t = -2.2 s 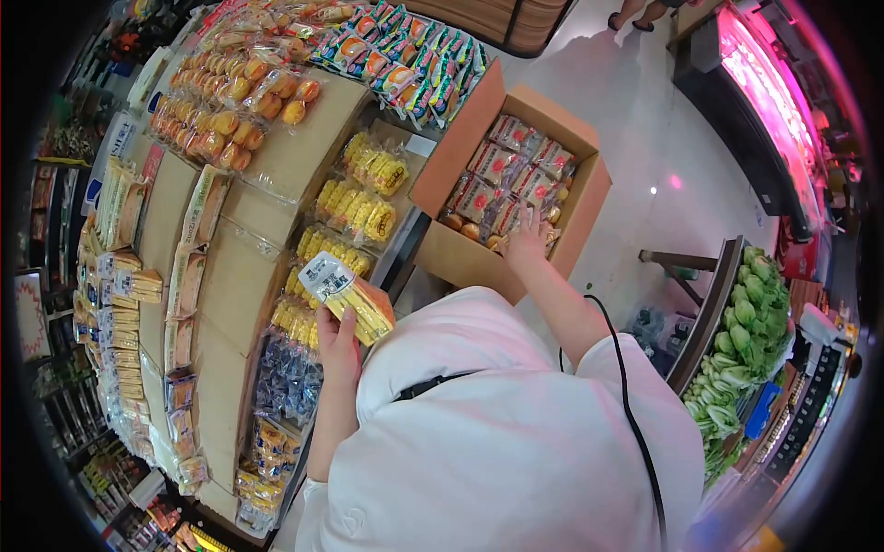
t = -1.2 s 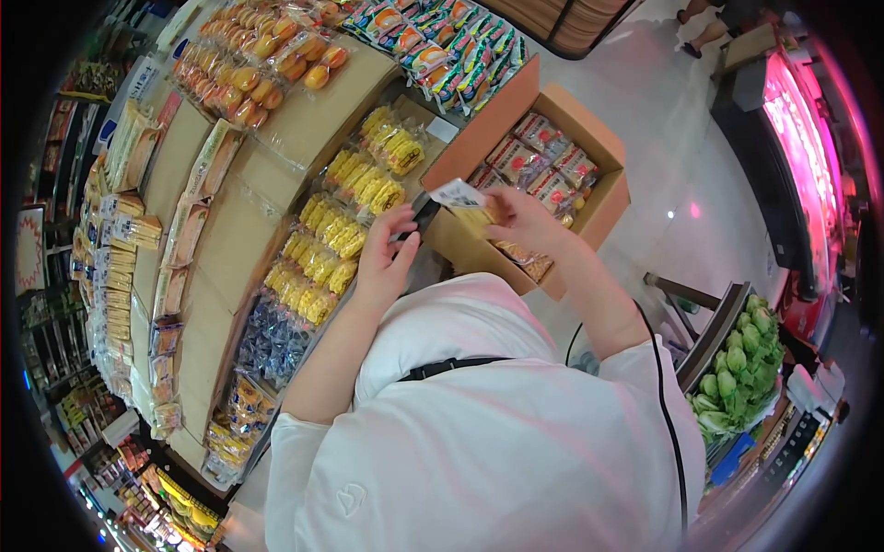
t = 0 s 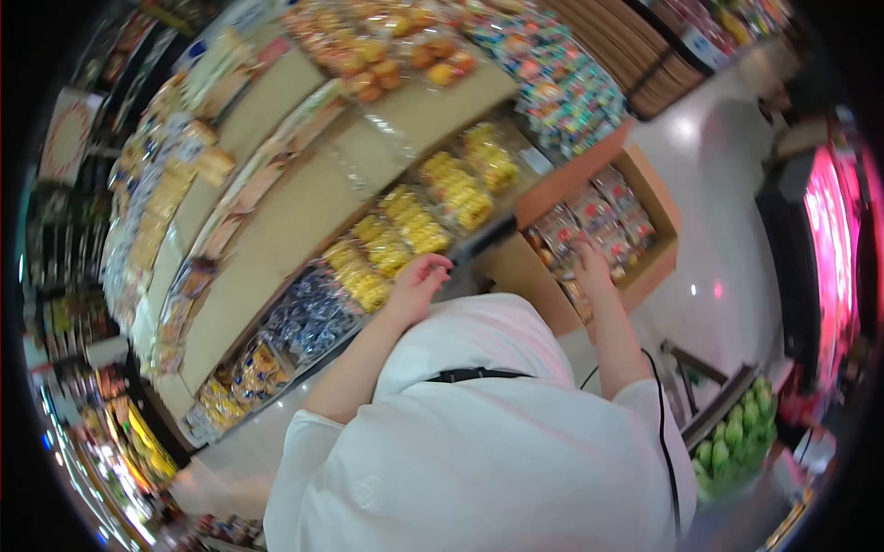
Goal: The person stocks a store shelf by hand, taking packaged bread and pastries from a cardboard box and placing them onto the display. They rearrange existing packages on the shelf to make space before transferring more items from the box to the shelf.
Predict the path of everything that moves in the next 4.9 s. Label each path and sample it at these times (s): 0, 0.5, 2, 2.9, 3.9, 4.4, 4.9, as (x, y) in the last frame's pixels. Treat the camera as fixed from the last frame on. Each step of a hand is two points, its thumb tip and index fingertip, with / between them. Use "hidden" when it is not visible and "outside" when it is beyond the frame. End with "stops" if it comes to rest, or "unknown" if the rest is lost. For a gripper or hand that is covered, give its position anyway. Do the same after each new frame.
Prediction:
golden bread pack with blue band: hidden hidden (262, 391) (262, 391) (248, 394) (269, 401) (296, 428)
left hand: (443, 270)/(449, 265) (358, 317)/(361, 308) (361, 463)/(364, 461) (310, 477)/(314, 476) (246, 414)/(221, 391) (233, 393)/(222, 371) (263, 386)/(241, 361)
right hand: (579, 257)/(574, 246) (427, 288)/(418, 283) (502, 420)/(503, 421) (318, 458)/(320, 453) (266, 394)/(266, 394) (253, 389)/(244, 395) (289, 436)/(275, 427)

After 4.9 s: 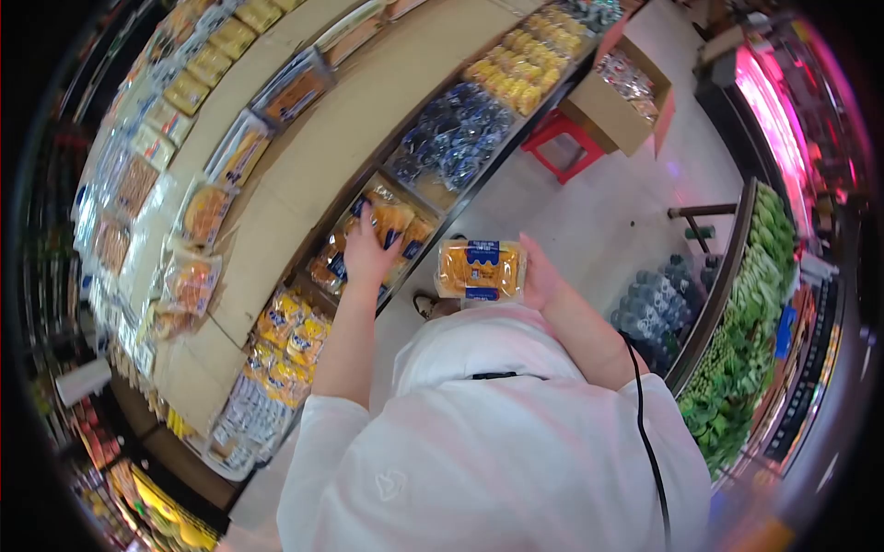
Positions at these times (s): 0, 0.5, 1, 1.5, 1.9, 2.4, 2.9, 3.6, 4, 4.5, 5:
golden bread pack with blue band: (481, 269) (522, 256) (628, 196) (628, 157) (624, 105) (612, 76) (602, 80) (603, 76) (610, 82) stops
golden bread pack with blue band: (388, 225) (408, 243) (575, 161) (574, 112) (566, 69) (546, 69) (562, 53) (591, 57) (634, 78) (637, 72) (624, 61)
left hand: (400, 241)/(363, 205) (394, 239)/(415, 229) (580, 149)/(584, 152) (580, 100)/(580, 105) (571, 58)/(571, 65) (551, 58)/(542, 59) (570, 44)/(559, 45) (604, 58)/(585, 43) (630, 73)/(645, 55) (618, 62)/(623, 44) (595, 68)/(595, 53)
right hand: (519, 231)/(477, 248) (567, 228)/(529, 233) (662, 194)/(643, 186) (655, 153)/(644, 150) (642, 105)/(636, 105) (622, 77)/(626, 73) (614, 85)/(611, 67) (615, 80)/(616, 65) (628, 67)/(615, 72) (649, 75)/(634, 72) (623, 65)/(624, 61)

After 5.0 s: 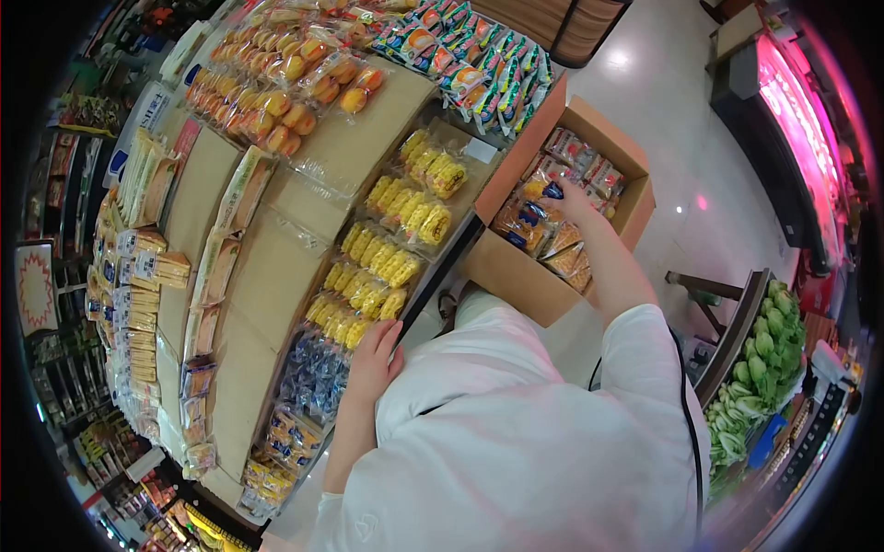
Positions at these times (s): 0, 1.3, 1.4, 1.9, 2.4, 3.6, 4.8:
golden bread pack with blue band: (547, 186) (533, 204) stops
left hand: (401, 350)/(400, 324) (406, 347)/(411, 329) (410, 348)/(415, 332) (421, 375)/(429, 367) (448, 425)/(449, 415) (310, 439)/(311, 439) (295, 463)/(294, 459)
right hand: (540, 201)/(550, 181) (532, 271)/(536, 249) (514, 311)/(512, 288) (507, 332)/(504, 322) (538, 359)/(536, 357) (402, 427)/(403, 421) (322, 453)/(311, 455)

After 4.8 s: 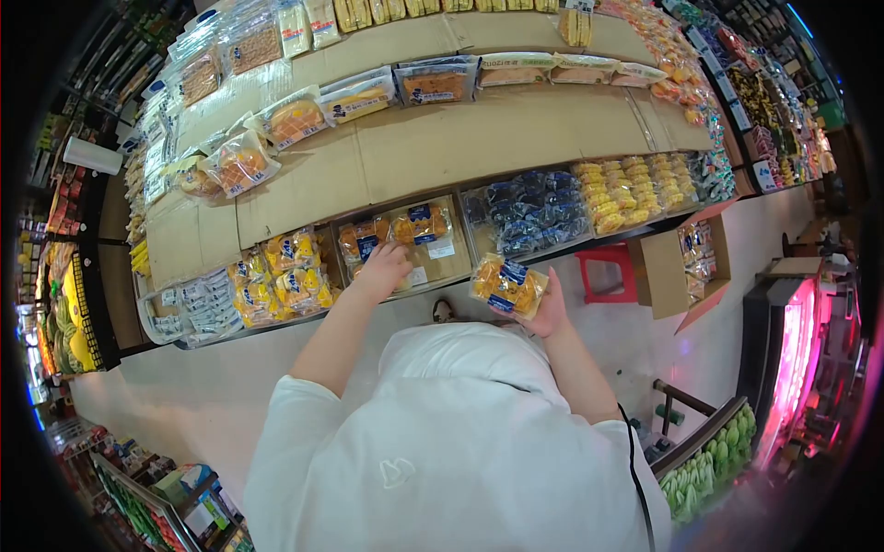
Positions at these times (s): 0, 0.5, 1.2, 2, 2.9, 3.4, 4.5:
golden bread pack with blue band: (507, 286) (491, 288) (522, 305) (577, 281) (729, 240) (702, 237) (700, 238)
golden bread pack with blue band: (394, 275) (471, 289) (501, 305) (493, 294) (692, 227) (691, 228) (720, 238)
left hand: (400, 276)/(405, 271) (469, 291)/(479, 283) (501, 336)/(510, 266) (495, 280)/(527, 276) (711, 210)/(697, 216) (711, 230)/(695, 219) (709, 243)/(712, 232)
right hand: (552, 266)/(508, 266) (499, 252)/(459, 266) (533, 264)/(486, 272) (589, 265)/(566, 262) (729, 250)/(727, 248) (697, 245)/(697, 248) (726, 244)/(724, 246)

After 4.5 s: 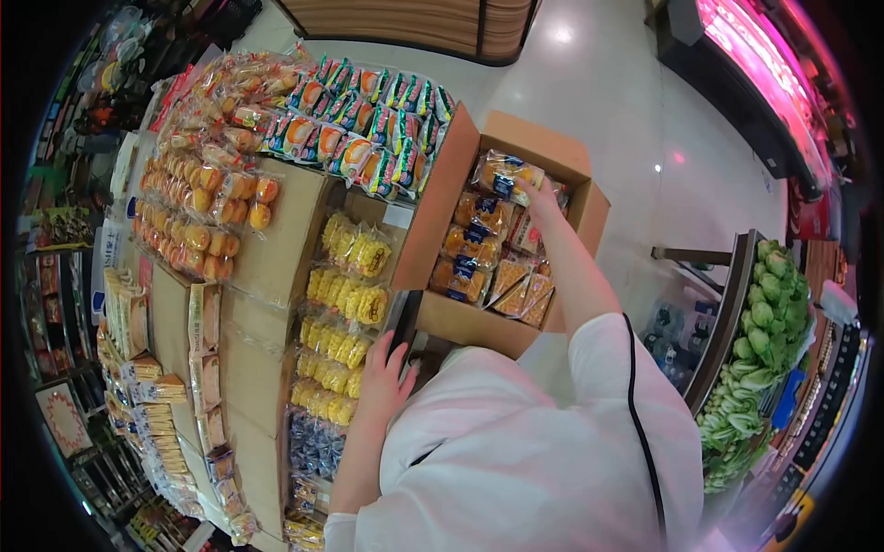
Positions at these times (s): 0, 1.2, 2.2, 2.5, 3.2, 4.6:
left hand: (413, 370)/(405, 346) (380, 429)/(379, 418) (308, 484)/(312, 487) (305, 490)/(306, 489) (339, 487)/(333, 486) (328, 475)/(324, 474)
right hand: (520, 180)/(528, 170) (413, 378)/(405, 375) (316, 496)/(314, 494) (324, 480)/(323, 477) (348, 482)/(347, 478) (343, 478)/(343, 464)

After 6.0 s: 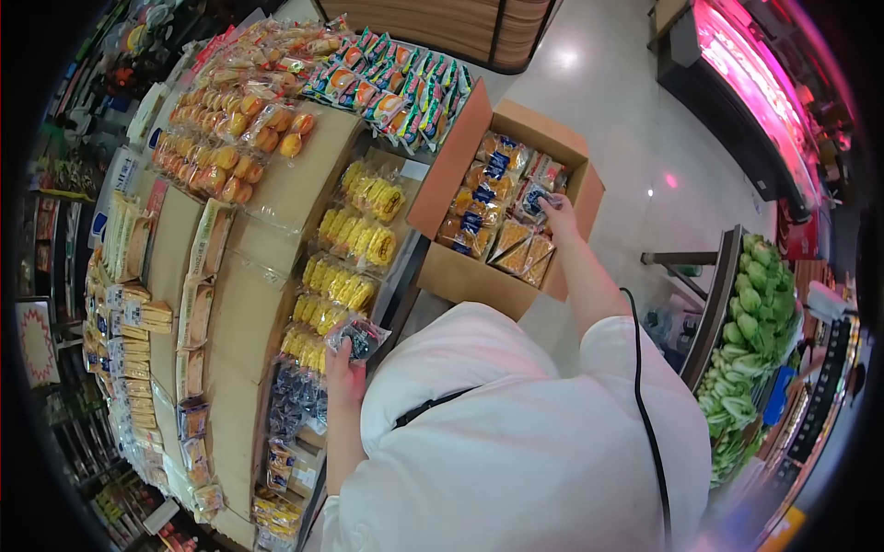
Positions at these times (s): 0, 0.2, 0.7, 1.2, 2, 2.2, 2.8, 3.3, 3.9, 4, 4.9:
small dark blue pastry packet: (355, 337) (370, 328) (426, 274) (533, 199) (533, 192) stops
small dark blue pastry packet: hidden hidden hidden hidden hidden hidden (322, 415) (307, 402) (477, 240) (550, 198) (534, 172)
left hand: (347, 341)/(343, 322) (362, 326)/(359, 311) (429, 272)/(418, 255) (432, 253)/(440, 247) (347, 352)/(344, 348) (317, 394)/(316, 391) (320, 427)/(318, 428) (285, 402)/(291, 412) (359, 343)/(368, 342) (380, 337)/(386, 332) (389, 339)/(394, 339)
right hand: (538, 200)/(546, 197) (522, 212)/(528, 208) (498, 219)/(489, 209) (531, 199)/(537, 187) (532, 193)/(551, 180) (525, 191)/(533, 180) (370, 322)/(364, 325) (336, 373)/(322, 360) (478, 249)/(480, 227) (541, 200)/(548, 197) (530, 179)/(546, 179)

